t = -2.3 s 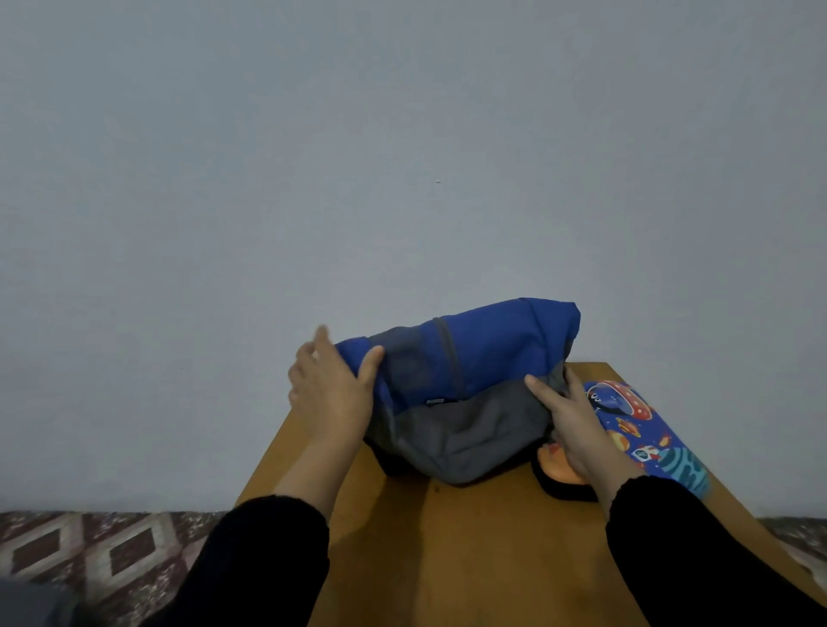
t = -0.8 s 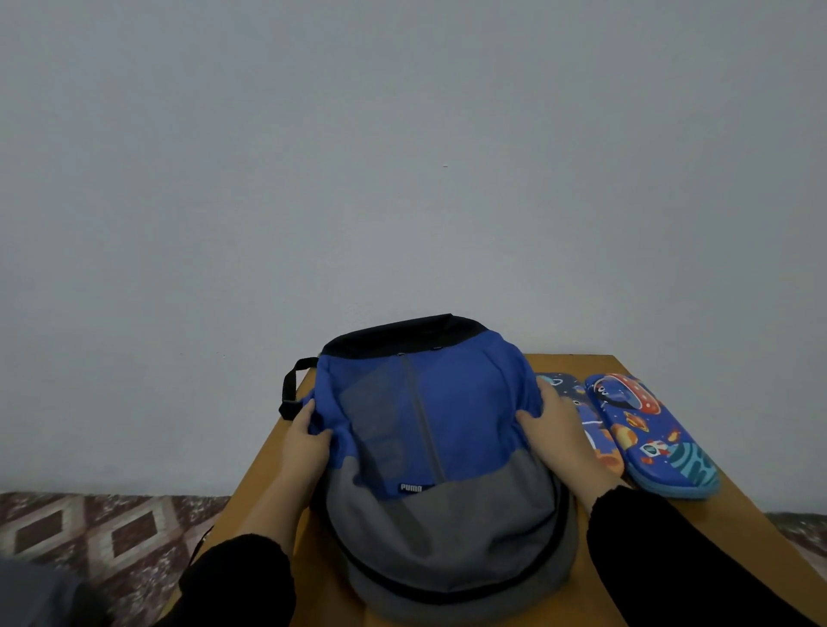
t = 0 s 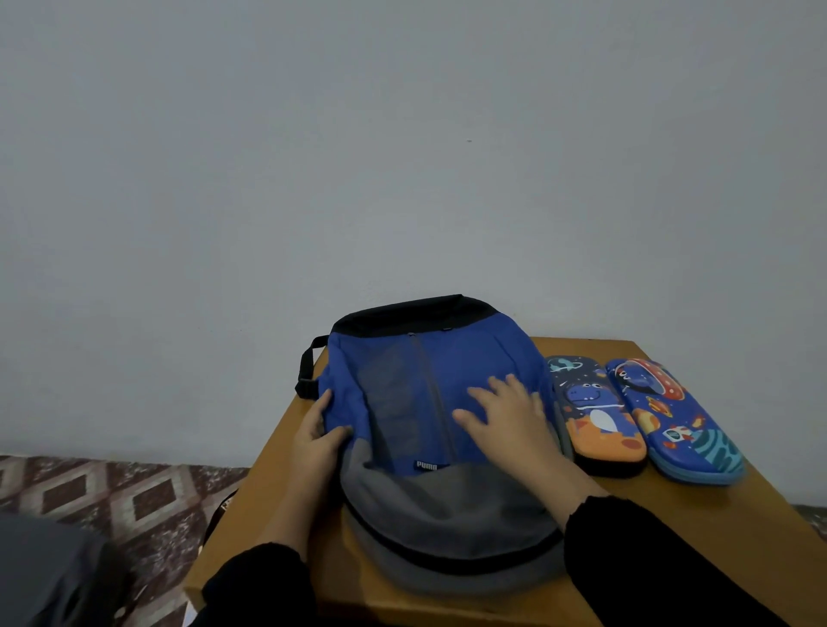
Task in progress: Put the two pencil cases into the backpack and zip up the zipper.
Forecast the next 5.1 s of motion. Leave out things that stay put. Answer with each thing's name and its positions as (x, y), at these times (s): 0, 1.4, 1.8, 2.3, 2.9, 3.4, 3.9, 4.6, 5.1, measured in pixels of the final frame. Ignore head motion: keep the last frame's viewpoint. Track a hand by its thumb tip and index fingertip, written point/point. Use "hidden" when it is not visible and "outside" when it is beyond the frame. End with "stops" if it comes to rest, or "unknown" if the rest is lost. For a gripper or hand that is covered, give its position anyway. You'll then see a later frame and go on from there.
blue and gray backpack: (446, 437) (441, 432) (440, 431) (441, 431) (442, 429) (440, 428) (437, 423) (430, 415) (426, 410)
left hand: (348, 428)/(331, 391) (332, 414)/(336, 399) (327, 412)/(338, 399) (338, 423)/(336, 401) (336, 427)/(333, 405) (346, 430)/(345, 411) (405, 496)/(407, 488) (368, 462)/(372, 461) (493, 518)/(488, 469)
right hand: (454, 407)/(469, 382) (316, 464)/(331, 438) (337, 467)/(326, 462) (339, 468)/(334, 467) (427, 533)/(421, 537) (441, 513)/(441, 514) (411, 538)/(424, 540) (505, 490)/(510, 498) (535, 472)/(541, 481)

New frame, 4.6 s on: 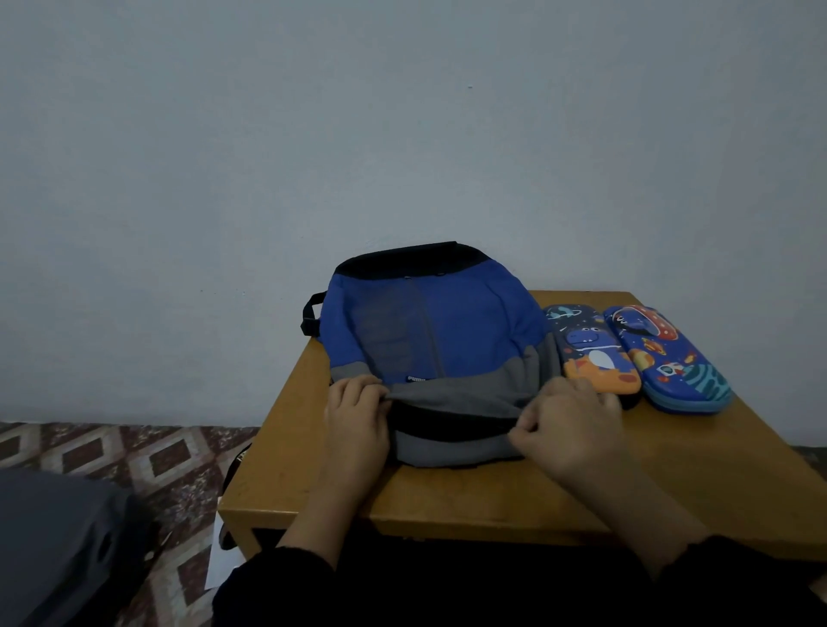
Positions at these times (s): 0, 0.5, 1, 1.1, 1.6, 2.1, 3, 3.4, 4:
blue and gray backpack: (439, 354) (436, 349) (438, 349) (437, 351) (443, 362) (442, 371) (461, 379) (459, 391) (449, 393)
left hand: (381, 400)/(385, 400) (501, 440)/(495, 400) (500, 422)/(498, 429) (505, 415)/(507, 411) (511, 436)/(503, 443) (501, 452)/(514, 414) (334, 333)/(342, 339) (326, 358)/(333, 354) (413, 378)/(414, 346)
right hand: (511, 416)/(516, 424) (539, 401)/(544, 407) (564, 389)/(567, 392) (568, 382)/(571, 385) (581, 342)/(582, 353) (569, 350)/(563, 338) (584, 295)/(577, 298) (565, 321)/(567, 319) (455, 404)/(441, 383)

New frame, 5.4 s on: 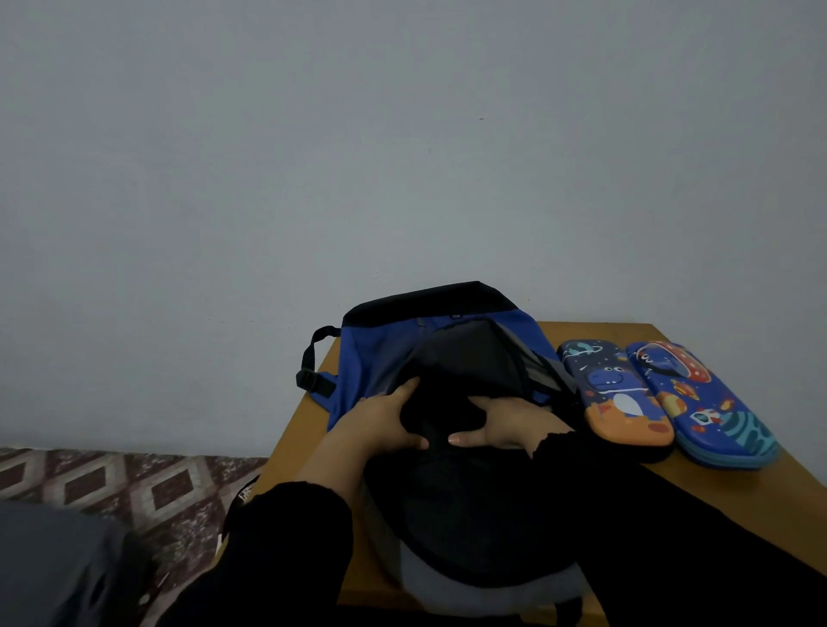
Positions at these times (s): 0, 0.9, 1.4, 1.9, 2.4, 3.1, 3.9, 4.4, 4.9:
blue and gray backpack: (459, 433) (467, 435) (469, 433) (470, 432) (468, 434) (464, 427) (469, 417) stops
navy and orange dinosaur pencil case: (616, 397) (616, 397) (615, 392) (614, 392) (605, 379) (524, 459) (500, 376) (497, 385) (493, 382)
left hand: (424, 442)/(415, 370) (426, 441)/(406, 365) (425, 442)/(406, 369) (425, 441)/(407, 371) (423, 432)/(412, 377) (398, 356)/(429, 331) (402, 357)/(431, 334) (409, 395)/(421, 356) (405, 403)/(417, 370)
right hand: (444, 439)/(467, 396) (580, 389)/(575, 381) (596, 435)/(653, 407) (580, 426)/(627, 392) (607, 412)/(638, 380) (555, 550)/(558, 446) (477, 400)/(517, 367) (498, 403)/(514, 387) (529, 390)/(528, 371)

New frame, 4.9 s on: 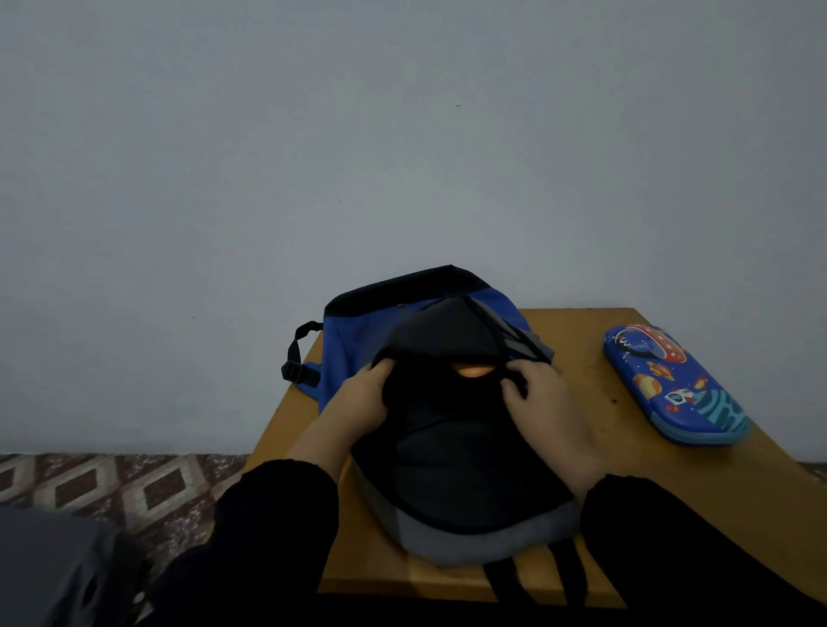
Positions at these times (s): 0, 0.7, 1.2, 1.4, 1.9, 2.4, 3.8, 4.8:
blue and teal space pencil case: (675, 384) (675, 384) (662, 387) (610, 382) (479, 411) (434, 379) (412, 384) (414, 382)
left hand: (386, 393)/(398, 361) (385, 396)/(398, 365) (383, 396)/(397, 369) (385, 398)/(397, 367) (381, 351)/(395, 342) (368, 357)/(393, 328) (412, 404)/(403, 364) (390, 391)/(395, 396)
right hand: (507, 376)/(507, 358) (633, 408)/(692, 379) (625, 405)/(679, 384) (588, 409)/(629, 379) (502, 473)/(510, 398) (415, 413)/(442, 365) (449, 417)/(474, 370) (491, 395)/(489, 373)

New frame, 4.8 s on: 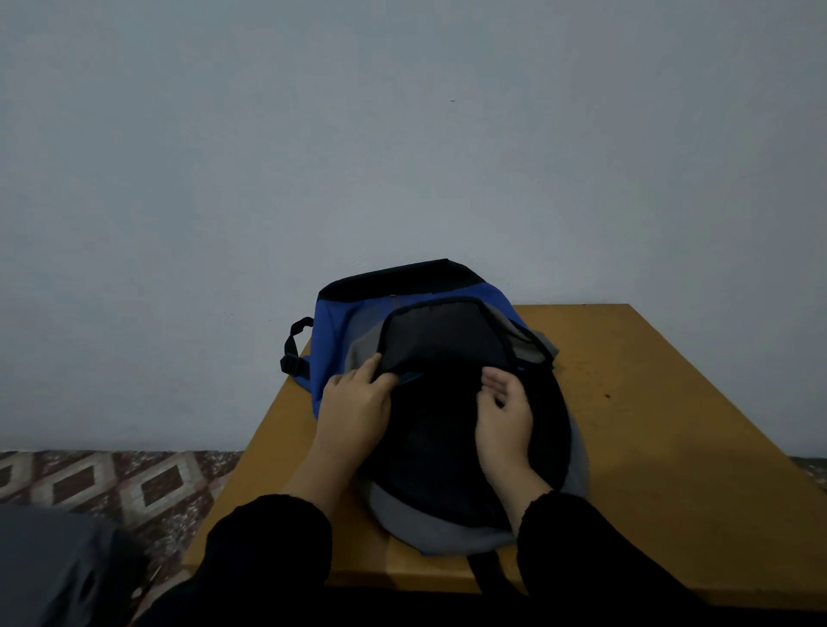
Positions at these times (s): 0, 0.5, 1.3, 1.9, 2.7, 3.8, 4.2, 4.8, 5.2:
left hand: (384, 387)/(389, 392) (356, 372)/(320, 334) (399, 407)/(391, 396) (424, 430)/(399, 383) (517, 452)/(512, 414) (520, 447)/(510, 409) (518, 447)/(509, 413) (576, 470)/(578, 449) (600, 487)/(570, 480)
right hand: (485, 390)/(483, 368) (539, 364)/(554, 321) (563, 387)/(576, 374) (581, 409)/(576, 390) (575, 402)/(565, 385) (599, 472)/(608, 478) (606, 469)/(610, 481) (613, 456)/(593, 465) (581, 472)/(590, 464)

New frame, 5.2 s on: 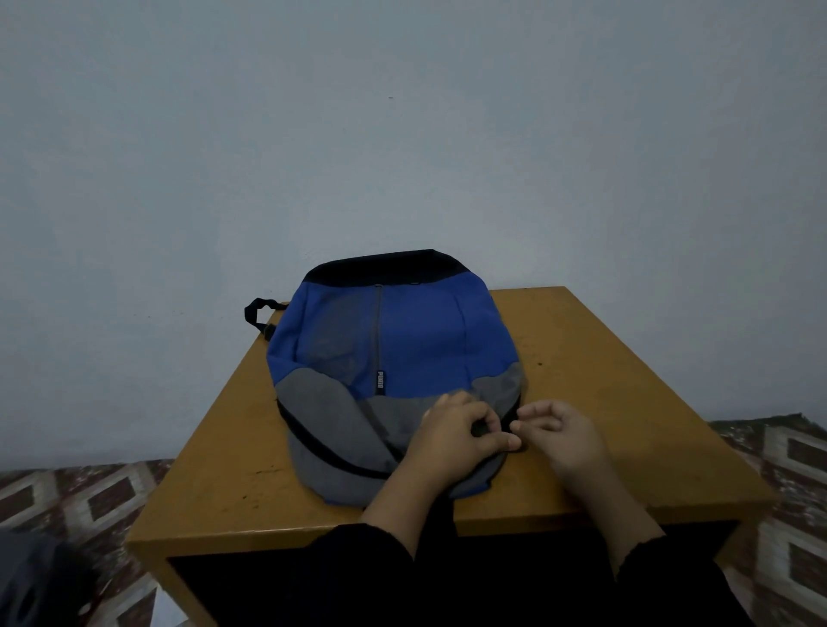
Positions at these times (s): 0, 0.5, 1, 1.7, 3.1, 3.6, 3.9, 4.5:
blue and gray backpack: (394, 376) (394, 376) (393, 375) (394, 375) (407, 359) (410, 359) (422, 358) (424, 354)
left hand: (522, 434)/(498, 432) (503, 416)/(496, 430) (497, 423)/(491, 437) (435, 454)/(430, 461) (420, 431)/(414, 431) (419, 431)/(410, 433) (406, 425)/(399, 427) (388, 429)/(382, 432)
right hand: (509, 426)/(517, 418) (517, 387)/(517, 422) (521, 398)/(524, 428) (526, 394)/(524, 423) (451, 439)/(445, 433) (459, 450)/(454, 446) (497, 449)/(493, 443) (413, 451)/(416, 441)

